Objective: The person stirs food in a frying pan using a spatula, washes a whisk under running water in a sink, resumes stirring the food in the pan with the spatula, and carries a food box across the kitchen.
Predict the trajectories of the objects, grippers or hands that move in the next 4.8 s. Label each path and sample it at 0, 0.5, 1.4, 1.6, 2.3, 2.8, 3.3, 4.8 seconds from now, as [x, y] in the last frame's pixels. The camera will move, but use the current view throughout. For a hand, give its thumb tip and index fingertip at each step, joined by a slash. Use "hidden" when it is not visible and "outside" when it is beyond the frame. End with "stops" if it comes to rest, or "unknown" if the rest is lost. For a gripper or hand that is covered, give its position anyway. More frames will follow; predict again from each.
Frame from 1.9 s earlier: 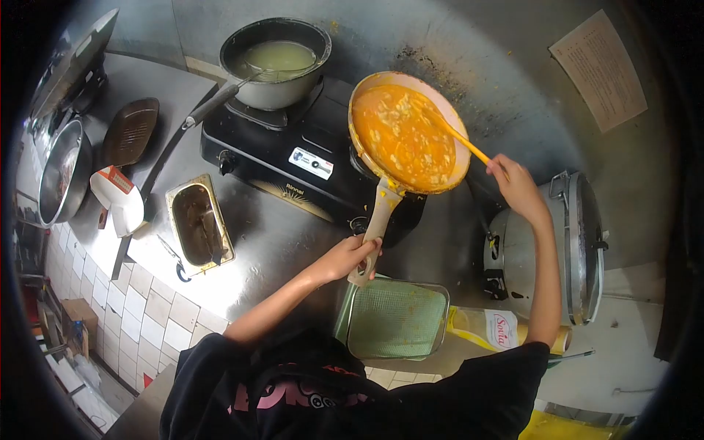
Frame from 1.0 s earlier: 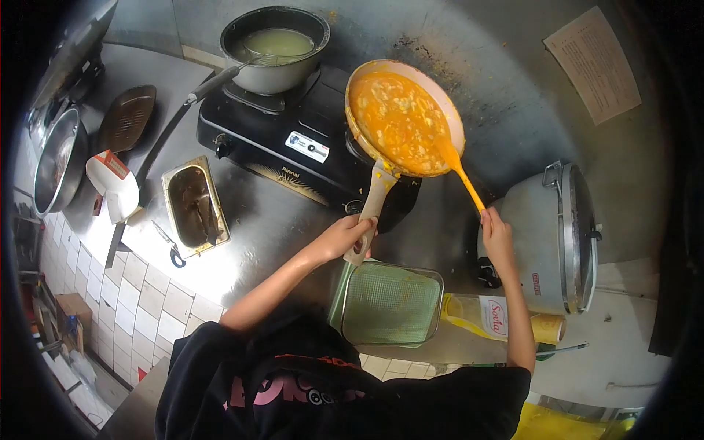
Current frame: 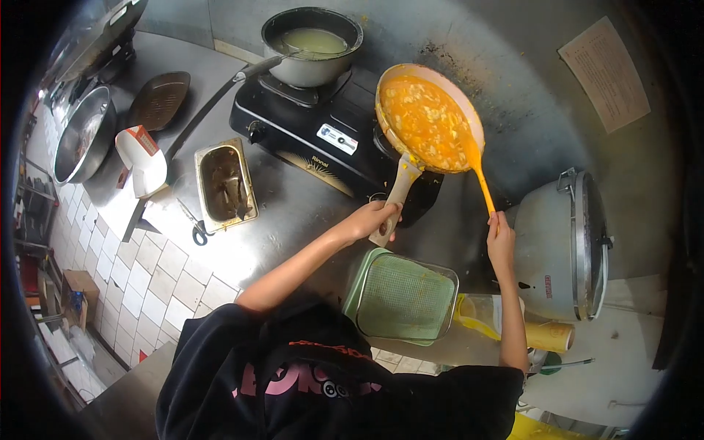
orange spatula: [482, 181] [485, 179] [453, 127] [442, 119] [482, 153] [441, 122] [491, 136] [465, 198]
right hand: [494, 214]/[494, 221] [506, 198]/[508, 205] [464, 128]/[467, 140] [456, 123]/[458, 137] [496, 156]/[501, 171] [455, 126]/[457, 139] [507, 146]/[514, 155] [477, 244]/[479, 223]

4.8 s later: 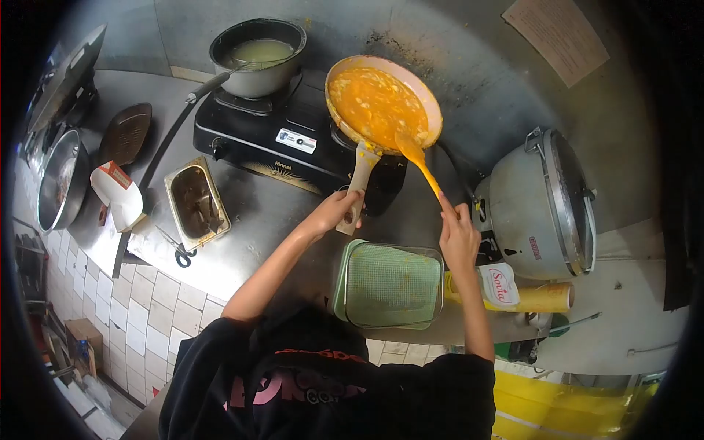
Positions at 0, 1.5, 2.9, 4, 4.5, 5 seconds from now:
orange spatula: [426, 173] [420, 306] hidden hidden hidden hidden
white and orange paper food box: [118, 196] [118, 196] [116, 198] hidden [64, 236] [50, 204]
left hand: [358, 190]/[356, 216] [331, 197]/[341, 211] [177, 374]/[179, 369] [94, 359]/[96, 356] [67, 317]/[70, 318] [27, 243]/[29, 243]
right hand: [447, 217]/[444, 194] [434, 336]/[438, 333] [137, 261]/[123, 244] unknown

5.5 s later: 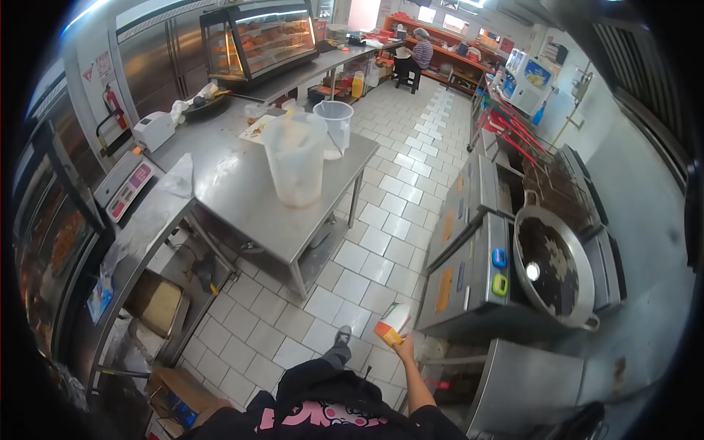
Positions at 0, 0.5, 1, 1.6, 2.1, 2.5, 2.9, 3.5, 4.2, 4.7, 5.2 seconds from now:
white and orange paper food box: [392, 324] [419, 195] [402, 110] [422, 87] [387, 69] [365, 49] [353, 46] [355, 45] hidden hidden hidden
left hand: [254, 373]/[255, 377] [394, 214]/[388, 220] [393, 127]/[394, 139] [416, 98]/[417, 107] [385, 78]/[384, 83] [366, 59]/[363, 59] [352, 53]/[354, 53] [392, 74]/[391, 77] [428, 67]/[427, 68] [440, 67]/[438, 69] [438, 63]/[437, 65]
right hand: [392, 344]/[401, 338] [422, 223]/[427, 218] [411, 130]/[410, 123] [429, 100]/[428, 96] [419, 95]/[418, 95] [422, 98]/[422, 100] [423, 98]/[423, 100] [423, 64]/[422, 65] [459, 90]/[459, 92] [452, 72]/[451, 75] [454, 69]/[453, 70]

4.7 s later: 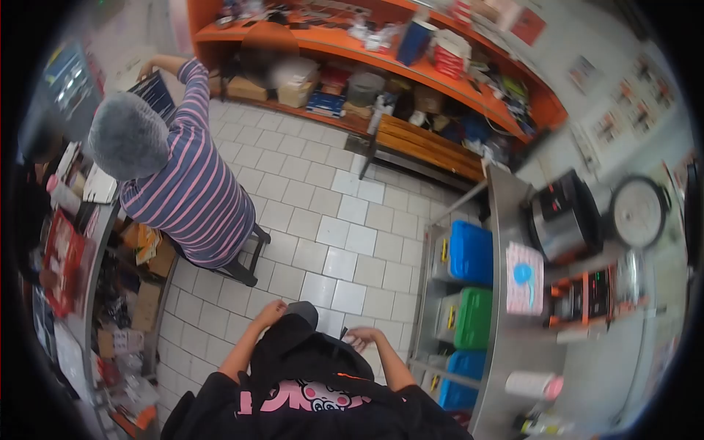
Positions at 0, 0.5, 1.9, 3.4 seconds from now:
left hand: [287, 308]/[285, 304] [298, 202]/[295, 206] [205, 76]/[205, 80] [144, 104]/[148, 109]
right hand: [347, 331]/[346, 335] [373, 206]/[371, 209] [283, 82]/[284, 84] [126, 88]/[128, 91]

